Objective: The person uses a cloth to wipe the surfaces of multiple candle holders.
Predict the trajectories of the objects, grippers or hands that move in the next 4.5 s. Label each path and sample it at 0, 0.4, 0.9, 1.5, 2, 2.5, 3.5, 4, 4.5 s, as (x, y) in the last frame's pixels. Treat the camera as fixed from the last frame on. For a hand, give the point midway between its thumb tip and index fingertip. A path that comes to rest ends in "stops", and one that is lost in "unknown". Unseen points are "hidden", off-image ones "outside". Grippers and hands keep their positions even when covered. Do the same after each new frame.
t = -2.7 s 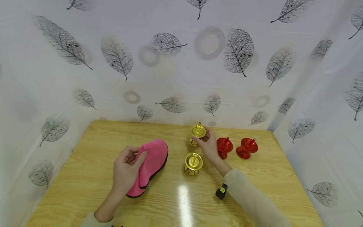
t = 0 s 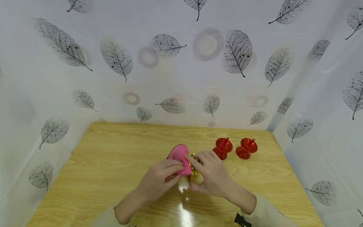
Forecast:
pink cloth with black trim: (179, 159) (180, 159) (172, 175) (179, 171) (172, 177) (172, 174) (176, 178) (173, 174) (177, 175)
left hand: (184, 173) (183, 174) (174, 171) (181, 173) (175, 170) (170, 170) (180, 166) (175, 164) (185, 169)
right hand: (186, 169) (187, 169) (192, 166) (184, 170) (192, 166) (193, 162) (189, 164) (191, 164) (187, 164)

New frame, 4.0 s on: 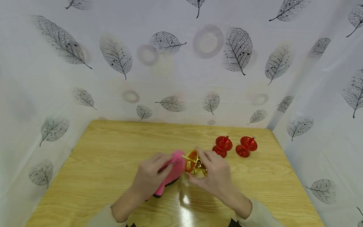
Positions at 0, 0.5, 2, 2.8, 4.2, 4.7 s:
pink cloth with black trim: (173, 172) (177, 173) (175, 164) (178, 165) (176, 174) (172, 178)
gold spiked candle holder: (196, 163) (192, 163) (196, 168) (197, 171) (199, 172) (196, 167)
left hand: (175, 162) (185, 167) (181, 170) (183, 176) (182, 173) (174, 167)

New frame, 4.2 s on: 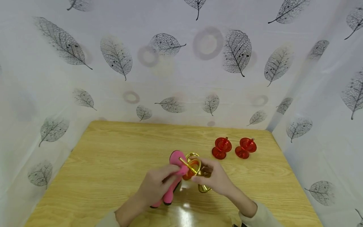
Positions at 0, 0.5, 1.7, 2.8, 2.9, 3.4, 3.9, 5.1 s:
pink cloth with black trim: (175, 175) (171, 179) (175, 180) (172, 180) (172, 181) (165, 176) (164, 171) (182, 168)
gold spiked candle holder: (198, 173) (195, 167) (191, 167) (198, 162) (200, 161) (202, 167) (199, 173) (195, 177)
left hand: (181, 174) (173, 168) (180, 168) (178, 171) (176, 171) (164, 167) (167, 160) (183, 177)
right hand: (189, 169) (193, 157) (189, 160) (195, 161) (198, 162) (200, 169) (197, 176) (193, 179)

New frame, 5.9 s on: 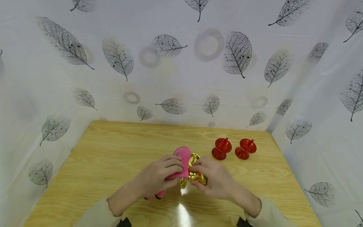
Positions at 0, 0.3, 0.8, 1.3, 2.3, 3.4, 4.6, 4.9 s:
pink cloth with black trim: (179, 167) (176, 171) (180, 166) (179, 164) (178, 163) (163, 188) (176, 178) (179, 180)
gold spiked candle holder: (192, 177) (192, 180) (193, 174) (195, 169) (194, 171) (193, 180) (195, 161) (196, 163)
left hand: (181, 177) (181, 179) (182, 183) (182, 186) (183, 186) (173, 172) (175, 160) (181, 162)
right hand: (190, 178) (190, 180) (189, 178) (190, 173) (189, 175) (192, 181) (196, 158) (196, 160)

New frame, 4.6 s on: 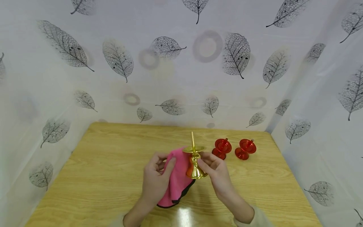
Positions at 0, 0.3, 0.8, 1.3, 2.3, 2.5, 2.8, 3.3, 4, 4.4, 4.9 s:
pink cloth with black trim: (176, 178) (179, 180) (182, 180) (183, 181) stops
gold spiked candle holder: (195, 161) (196, 163) (196, 162) (197, 161) (199, 161) (199, 162) (198, 165) (198, 167) (199, 164) (196, 169) (200, 165)
left hand: (175, 160) (181, 162) (184, 163) (185, 164) (187, 166) (187, 166) (184, 166) (185, 166) stops
right hand: (196, 158) (196, 160) (196, 162) (197, 162) (198, 163) (199, 162) (201, 162) (198, 165) (200, 164) (200, 167) (200, 164)

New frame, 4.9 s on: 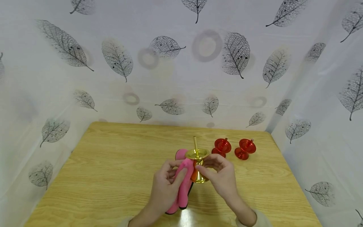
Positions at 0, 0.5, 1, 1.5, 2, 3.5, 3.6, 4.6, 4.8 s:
pink cloth with black trim: (183, 183) (182, 183) (180, 185) (180, 182) (162, 176) (151, 171) stops
gold spiked candle holder: (199, 165) (198, 167) (197, 174) (200, 169) (214, 149) (190, 140) stops
left hand: (186, 168) (184, 168) (185, 170) (181, 169) (156, 160) (143, 156) (143, 156) (146, 158) (147, 157)
right hand: (200, 164) (202, 163) (197, 166) (203, 162) (217, 144) (192, 139) (192, 139) (210, 156) (218, 158)

